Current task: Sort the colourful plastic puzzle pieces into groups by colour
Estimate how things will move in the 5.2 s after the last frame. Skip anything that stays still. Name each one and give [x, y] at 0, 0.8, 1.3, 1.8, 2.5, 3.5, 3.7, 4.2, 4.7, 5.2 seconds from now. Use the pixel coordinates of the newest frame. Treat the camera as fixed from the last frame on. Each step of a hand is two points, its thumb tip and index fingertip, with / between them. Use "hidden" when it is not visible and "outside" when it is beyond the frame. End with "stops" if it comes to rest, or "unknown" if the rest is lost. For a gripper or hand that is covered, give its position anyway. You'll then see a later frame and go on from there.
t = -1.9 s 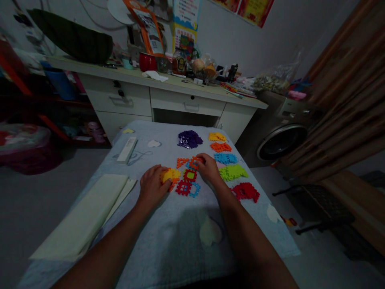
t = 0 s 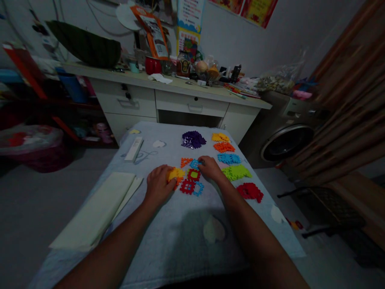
blue lattice square piece: [195, 165] [202, 160] [198, 166] [215, 157] [226, 159] stops
red square frame piece: [194, 175] [194, 175] [195, 173] [197, 176] [197, 176] [198, 175] [200, 172] [233, 178] [239, 192] hidden
right hand: [200, 166]/[197, 162] [205, 162]/[202, 160] [198, 170]/[199, 165] [214, 161]/[214, 153] [209, 167]/[206, 158] [200, 182]/[198, 173] [201, 178]/[199, 168] [235, 184]/[229, 172] [243, 196]/[234, 190] [209, 196]/[206, 184]

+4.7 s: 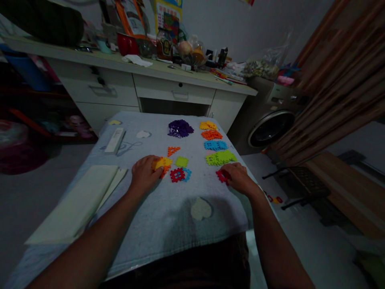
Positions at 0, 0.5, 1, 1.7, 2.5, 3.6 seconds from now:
blue square frame piece: [186, 174] [186, 174] [191, 175] [191, 169] [195, 167] [211, 145]
right hand: [228, 177]/[220, 173] [196, 180]/[192, 169] [188, 180]/[185, 173] [191, 167]/[189, 165] [195, 172]/[192, 159] [213, 145]/[210, 137]

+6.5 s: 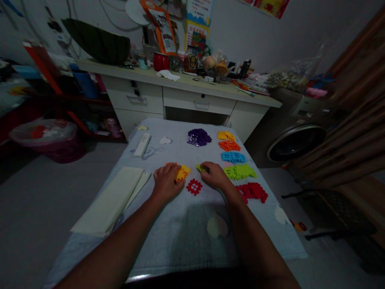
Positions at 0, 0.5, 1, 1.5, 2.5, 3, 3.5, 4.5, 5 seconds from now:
green solid square piece: [202, 169] [205, 167] [209, 167] [226, 171] hidden hidden hidden hidden hidden
red lattice square piece: [194, 187] [194, 187] [194, 187] [194, 187] [200, 179] [200, 178] [213, 170] [247, 177] [243, 188]
right hand: [203, 173]/[199, 170] [208, 167]/[206, 162] [211, 172]/[209, 160] [231, 174]/[223, 168] [201, 179]/[198, 181] [199, 185]/[199, 171] [216, 177]/[211, 165] [252, 185]/[242, 171] [242, 193]/[232, 183]

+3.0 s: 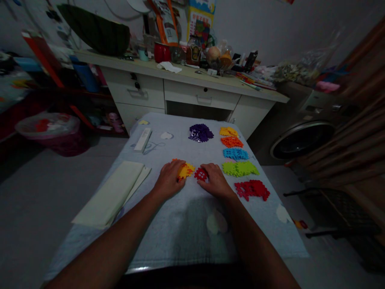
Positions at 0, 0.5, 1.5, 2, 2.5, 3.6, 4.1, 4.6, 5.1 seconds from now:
red lattice square piece: [201, 174] [214, 166] [249, 174] [245, 185] hidden hidden hidden hidden hidden
yellow puzzle piece: [189, 169] [189, 169] [189, 169] [189, 169] [194, 177] [216, 156] [210, 159] [227, 130] [229, 130]
yellow puzzle piece: [183, 172] [183, 172] [183, 172] [184, 173] [185, 174] [184, 172] [189, 171] [199, 162] [199, 161]
orange triangle piece: hidden hidden hidden hidden hidden [194, 173] [196, 172] [206, 162] [206, 162]
left hand: [183, 177]/[186, 163] [186, 178]/[184, 163] [185, 177]/[183, 164] [185, 179]/[186, 166] [187, 181]/[187, 166] [186, 178]/[185, 164] [189, 177]/[192, 164] [200, 166]/[201, 157] [200, 166]/[201, 157]
right hand: [199, 180]/[200, 167] [216, 173]/[212, 161] [253, 182]/[244, 168] [243, 190]/[234, 180] [195, 183]/[194, 168] [216, 163]/[216, 151] [213, 165]/[211, 157] [232, 133]/[233, 132] [232, 128]/[232, 129]

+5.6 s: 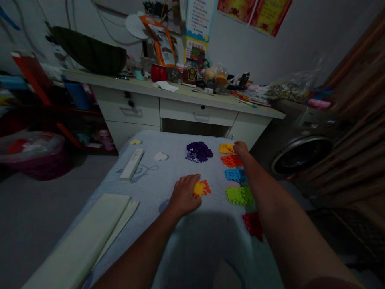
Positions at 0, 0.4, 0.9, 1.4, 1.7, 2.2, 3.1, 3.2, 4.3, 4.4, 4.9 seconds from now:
yellow puzzle piece: [199, 189] [199, 185] [199, 184] [202, 177] [202, 178] [215, 157] [229, 146] [229, 146] hidden hidden hidden
left hand: [196, 197]/[200, 176] [200, 194]/[197, 173] [193, 198]/[191, 180] [192, 194]/[191, 183] [188, 179]/[187, 177] [183, 177]/[185, 175] stops
right hand: [233, 147]/[232, 143] [206, 173]/[204, 169] [203, 193]/[201, 186] [209, 176]/[205, 174] [207, 185]/[203, 175] [219, 163]/[218, 159] [233, 147]/[232, 145] [233, 147]/[233, 145] [209, 190]/[204, 183] [210, 191]/[205, 181] [211, 182]/[206, 181]

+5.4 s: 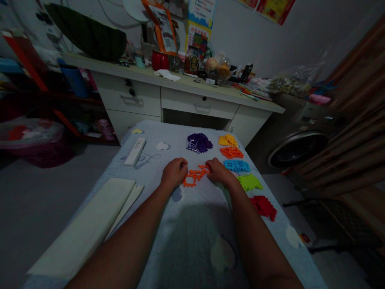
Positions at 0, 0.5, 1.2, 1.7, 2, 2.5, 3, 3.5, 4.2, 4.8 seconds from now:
orange triangle piece: [204, 169] [227, 150] [231, 150] hidden hidden hidden hidden hidden hidden hidden
orange triangle piece: [197, 175] [197, 175] [197, 175] [198, 175] [199, 175] [220, 154] [232, 149] [231, 150] hidden hidden
orange square frame piece: [189, 181] [189, 181] [189, 181] [189, 181] [189, 181] [189, 181] [189, 181] [189, 181] [190, 180] [227, 150]
right hand: [210, 175]/[205, 169] [230, 153]/[229, 146] [237, 150]/[237, 147] [201, 181]/[198, 173] [201, 179]/[199, 175] [223, 159]/[222, 155] [237, 151]/[237, 148] [234, 149]/[234, 146] [192, 187]/[190, 177] [225, 154]/[227, 146]

